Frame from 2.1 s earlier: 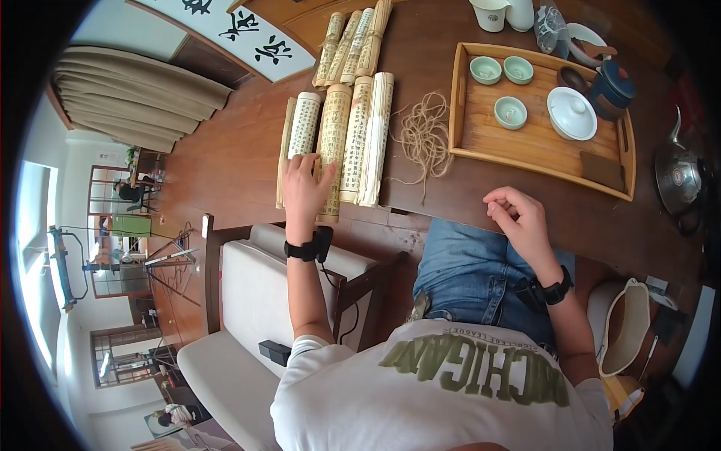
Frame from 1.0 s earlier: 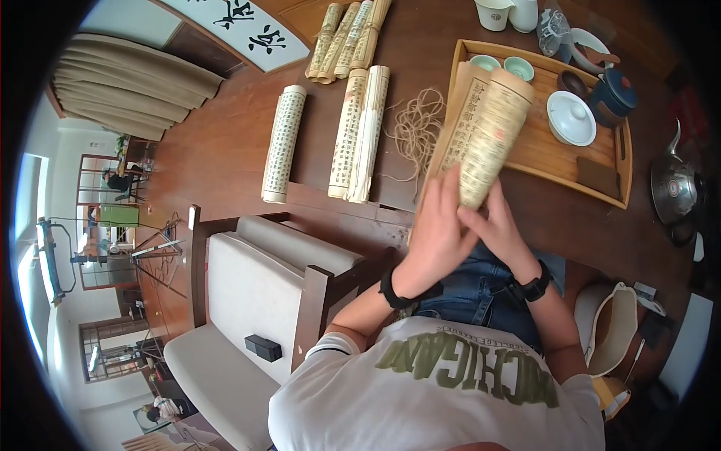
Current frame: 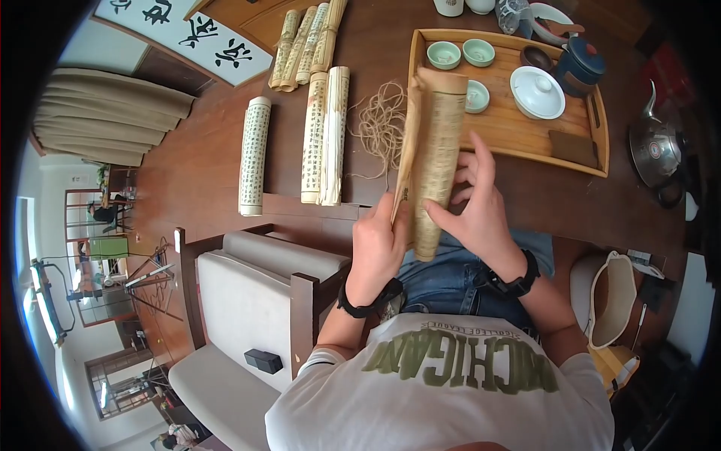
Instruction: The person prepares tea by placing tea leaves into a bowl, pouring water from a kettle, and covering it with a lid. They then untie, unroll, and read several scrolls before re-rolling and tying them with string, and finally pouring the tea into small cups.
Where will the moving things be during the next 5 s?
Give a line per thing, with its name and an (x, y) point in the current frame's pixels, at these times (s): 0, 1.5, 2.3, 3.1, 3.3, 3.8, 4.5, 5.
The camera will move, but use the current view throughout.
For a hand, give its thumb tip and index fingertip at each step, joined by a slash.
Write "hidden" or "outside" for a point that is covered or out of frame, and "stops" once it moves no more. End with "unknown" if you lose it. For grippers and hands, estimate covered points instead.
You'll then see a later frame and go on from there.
tan calligraphy scroll: (434, 161) (432, 166) (429, 164) (429, 162) (430, 162) (401, 185) (442, 175) (440, 175)
left hand: (405, 209)/(403, 201) (361, 172)/(393, 172) (358, 172)/(389, 170) (359, 173)/(389, 169) (359, 172)/(390, 168) (400, 189)/(413, 183) (432, 201)/(428, 202) (441, 200)/(438, 188)
right hand: (430, 201)/(470, 135) (492, 175)/(481, 151) (486, 180)/(478, 150) (484, 179)/(477, 151) (486, 177)/(477, 151) (447, 231)/(449, 158) (442, 209)/(455, 154) (439, 203)/(451, 156)

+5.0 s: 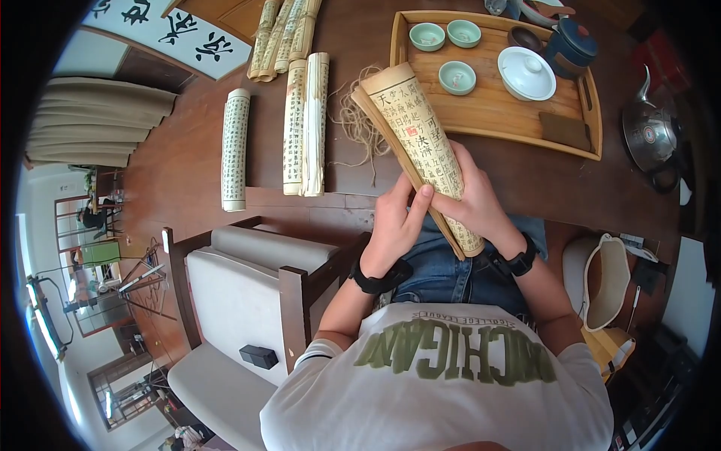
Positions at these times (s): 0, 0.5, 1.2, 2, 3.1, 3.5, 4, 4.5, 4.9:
tan calligraphy scroll: (426, 160) (445, 143) (443, 145) (254, 145) stops
cream calligraphy scroll: (293, 127) (293, 127) (293, 127) (293, 127) (295, 121) (284, 121) (409, 138) (435, 157) (434, 160)
left hand: (428, 186)/(424, 173) (457, 176)/(438, 142) (470, 212)/(445, 147) (272, 173)/(239, 149) (301, 151)/(273, 134) (292, 147)/(281, 139) (364, 181)/(420, 174) (442, 203)/(444, 186) (435, 198)/(436, 184)
right hand: (426, 189)/(437, 139) (445, 155)/(444, 128) (452, 156)/(450, 127) (427, 184)/(426, 176) (427, 183)/(426, 179) (427, 182)/(428, 180) (440, 172)/(428, 149) (433, 177)/(431, 152) (447, 169)/(436, 148)

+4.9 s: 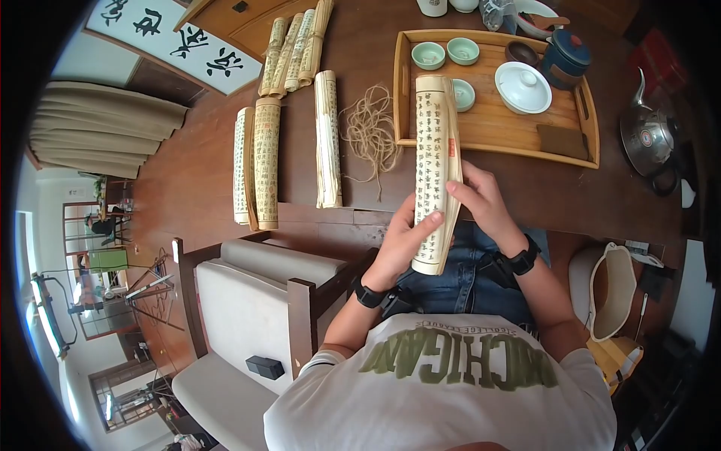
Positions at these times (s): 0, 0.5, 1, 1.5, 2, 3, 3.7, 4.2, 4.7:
cream calligraphy scroll: (435, 175) (438, 178) (417, 189) (422, 195) (422, 199) (407, 195) (407, 192) (403, 190) (377, 190)
left hand: (436, 211)/(437, 198) (433, 203)/(411, 177) (426, 198)/(382, 164) (402, 196)/(367, 162) (407, 196)/(363, 166) (349, 199)/(352, 173) (357, 196)/(359, 175) (381, 198)/(368, 172) (341, 200)/(333, 174)
right hand: (447, 183)/(437, 164) (459, 178)/(442, 163) (443, 196)/(432, 176) (459, 184)/(443, 170) (464, 184)/(445, 171) (463, 160)/(449, 162) (453, 178)/(443, 152) (432, 198)/(432, 155) (449, 188)/(433, 155)

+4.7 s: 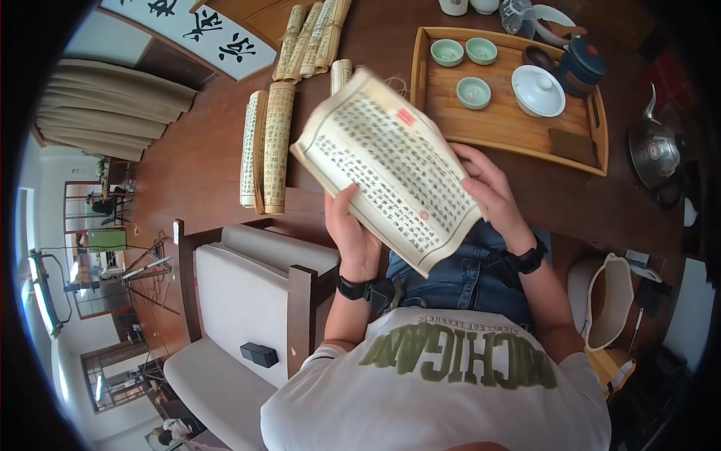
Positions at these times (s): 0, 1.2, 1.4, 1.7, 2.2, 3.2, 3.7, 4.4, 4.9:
cream calligraphy scroll: (391, 177) (435, 195) (440, 195) (434, 214) (425, 178) (428, 168) stops
left hand: (354, 185)/(347, 160) (363, 242)/(316, 167) (369, 222)/(305, 186) (359, 219)/(357, 186) (377, 201)/(380, 189) (362, 169)/(384, 163) (362, 168)/(383, 161) unknown
right hand: (462, 181)/(448, 147) (537, 161)/(522, 137) (531, 169)/(519, 148) (510, 191)/(494, 168) (500, 178)/(500, 131) (483, 158)/(468, 153) (483, 157)/(468, 151) unknown

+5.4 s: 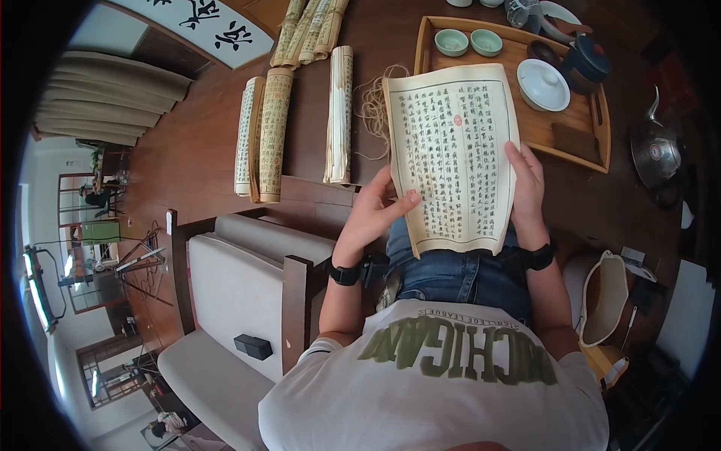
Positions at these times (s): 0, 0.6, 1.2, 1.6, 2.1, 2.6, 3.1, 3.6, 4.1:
cream calligraphy scroll: (452, 160) (450, 158) (456, 156) (452, 154) (448, 153) (444, 153) (442, 153) (442, 154) (436, 156)
left hand: (417, 195)/(412, 165) (405, 184)/(403, 158) (406, 177)/(407, 153) (405, 178)/(403, 151) stops
right hand: (507, 145)/(490, 136) (506, 146)/(492, 133) (504, 146)/(492, 133) (489, 156)/(487, 136) (484, 157)/(485, 137) (493, 151)/(487, 130) (489, 151)/(485, 131) (488, 152)/(483, 132) (483, 160)/(484, 129)

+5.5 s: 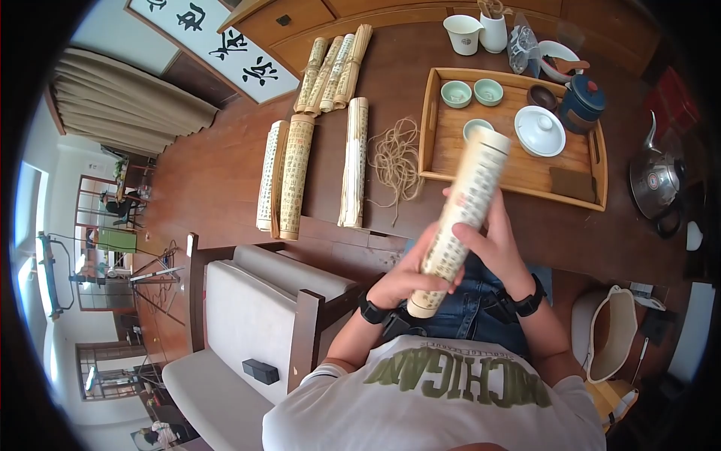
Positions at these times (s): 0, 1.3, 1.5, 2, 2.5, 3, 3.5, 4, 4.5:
cream calligraphy scroll: (460, 222) (317, 171) stops
off-white calligraphy scroll: (354, 161) (354, 161) (355, 159) (442, 173) (469, 198) (470, 196) (470, 202) (470, 207) (478, 219)
left hand: (449, 286)/(459, 220) (359, 186)/(337, 166) (363, 188)/(339, 164) (438, 232)/(420, 199) (458, 243)/(453, 217) (456, 231)/(453, 210) (456, 241)/(449, 205) (457, 239)/(453, 217) (440, 240)/(444, 220)
right hand: (452, 225)/(465, 179) (453, 225)/(452, 210) (454, 227)/(452, 213) (454, 221)/(468, 178) (462, 217)/(485, 171) (465, 215)/(484, 173) (471, 226)/(481, 178) (464, 229)/(478, 188) (499, 216)/(512, 179)

